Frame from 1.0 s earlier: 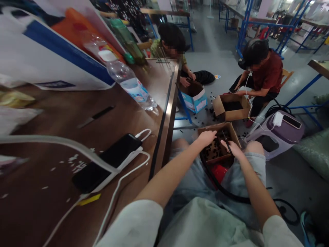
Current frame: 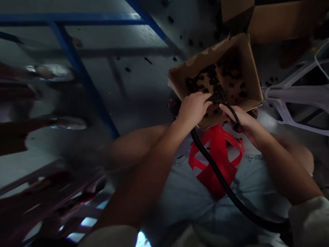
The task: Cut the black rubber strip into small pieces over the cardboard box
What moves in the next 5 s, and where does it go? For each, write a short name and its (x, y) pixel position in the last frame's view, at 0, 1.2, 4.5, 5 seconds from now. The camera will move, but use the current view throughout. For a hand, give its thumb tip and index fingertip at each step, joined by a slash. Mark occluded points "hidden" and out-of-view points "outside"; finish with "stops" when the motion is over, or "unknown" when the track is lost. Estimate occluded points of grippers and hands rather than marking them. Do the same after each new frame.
black scissors: (226, 105) (219, 115) (223, 112) (225, 111)
left hand: (210, 102)/(211, 98) (203, 110)/(206, 108) (200, 106)/(205, 102) (201, 106)/(206, 101)
right hand: (218, 105)/(222, 117) (212, 112)/(217, 124) (215, 109)/(218, 120) (216, 110)/(219, 119)

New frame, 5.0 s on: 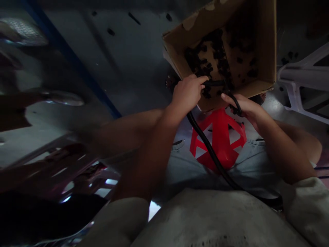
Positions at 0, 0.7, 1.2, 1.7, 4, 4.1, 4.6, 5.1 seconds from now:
long black rubber strip: (210, 150) (205, 147) (205, 150) (204, 147) (76, 122) (68, 133) (43, 136) (6, 116)
black scissors: (231, 95) (228, 95) (228, 98) (226, 97) (255, 80) (251, 76) (275, 44) (261, 47)
left hand: (203, 87)/(209, 81) (207, 90)/(208, 87) (207, 92)/(210, 87) (207, 90)/(210, 85) outside outside (231, 66)/(231, 67) (224, 61)/(221, 56)
right hand: (221, 94)/(223, 104) (219, 91)/(221, 107) (217, 97)/(225, 110) (217, 96)/(225, 109) (236, 88)/(235, 86) (232, 82)/(234, 82) (242, 56)/(240, 56) (241, 39)/(233, 61)

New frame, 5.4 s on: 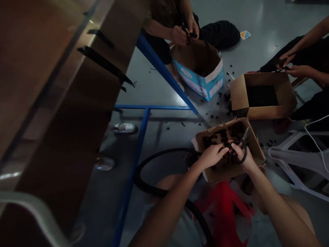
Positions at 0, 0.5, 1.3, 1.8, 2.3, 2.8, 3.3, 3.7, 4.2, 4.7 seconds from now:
long black rubber strip: (137, 178) (136, 179) (138, 179) (139, 172) (135, 176) (133, 172) (129, 169) (132, 167) stops
black scissors: (243, 143) (242, 146) (245, 145) (250, 147) (237, 153) (235, 153) (236, 161) (235, 168) (233, 168) (232, 166)
left hand: (228, 148)/(225, 154) (225, 144)/(222, 159) (229, 146)/(226, 157) (222, 142)/(219, 149) (219, 142)/(220, 140) (218, 146)/(220, 143) (217, 154)/(219, 153) (216, 162)/(219, 161) stops
right hand: (232, 143)/(229, 142) (231, 150)/(228, 146) (234, 146)/(230, 145) (245, 139)/(240, 142) (228, 155)/(234, 160) (228, 156)/(237, 163) (227, 163)/(234, 170) (225, 169)/(232, 177) (224, 165)/(230, 177) (224, 164)/(228, 175)

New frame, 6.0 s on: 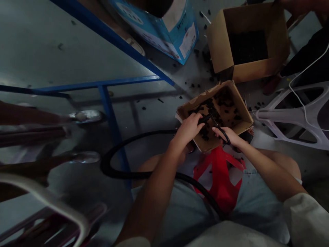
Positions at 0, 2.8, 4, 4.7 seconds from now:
long black rubber strip: (105, 165) (114, 157) (118, 156) (113, 162)
black scissors: (219, 128) hidden hidden (232, 122)
left hand: (203, 123)/(203, 119) (209, 117)/(203, 123) (209, 116)/(210, 116) (205, 110)/(205, 114)

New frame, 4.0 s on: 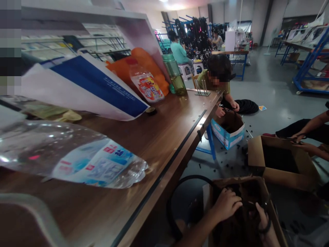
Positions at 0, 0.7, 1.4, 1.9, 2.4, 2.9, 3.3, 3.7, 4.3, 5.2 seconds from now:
black scissors: hidden (263, 225) (252, 211) (255, 211) (254, 211) (255, 212) (253, 211) (252, 211) (253, 211) (250, 217)
left hand: (242, 206)/(241, 205) (240, 198)/(238, 201) (230, 197)/(229, 197) (240, 206)/(233, 212) (240, 208)/(233, 212) (239, 208)/(232, 210) (238, 206)/(233, 207) (234, 196)/(231, 197) (237, 202)/(236, 206) (238, 206)/(238, 204)

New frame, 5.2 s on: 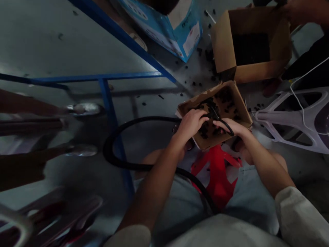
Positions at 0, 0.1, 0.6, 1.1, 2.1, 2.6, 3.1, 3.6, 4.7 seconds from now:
long black rubber strip: (107, 151) (105, 149) (108, 149) (112, 155) (111, 158) (111, 154) (118, 151) (110, 152) (110, 151)
black scissors: (220, 120) (219, 120) (219, 122) (217, 124) (215, 127) (217, 120) (225, 115) (225, 113) (230, 111)
left hand: (207, 117)/(207, 115) (206, 116)/(206, 114) (204, 119)/(204, 116) (202, 117)/(204, 120) (203, 118)/(200, 126) (206, 121)/(205, 121) (210, 120)/(207, 121) (211, 118)/(213, 119) (210, 121)/(211, 120)
right hand: (211, 122)/(217, 129) (210, 122)/(218, 130) (209, 126)/(218, 133) (208, 128)/(215, 134) (205, 130)/(212, 135) (208, 118)/(212, 125) (214, 113)/(215, 118) (215, 114)/(214, 117) (219, 111)/(219, 111)

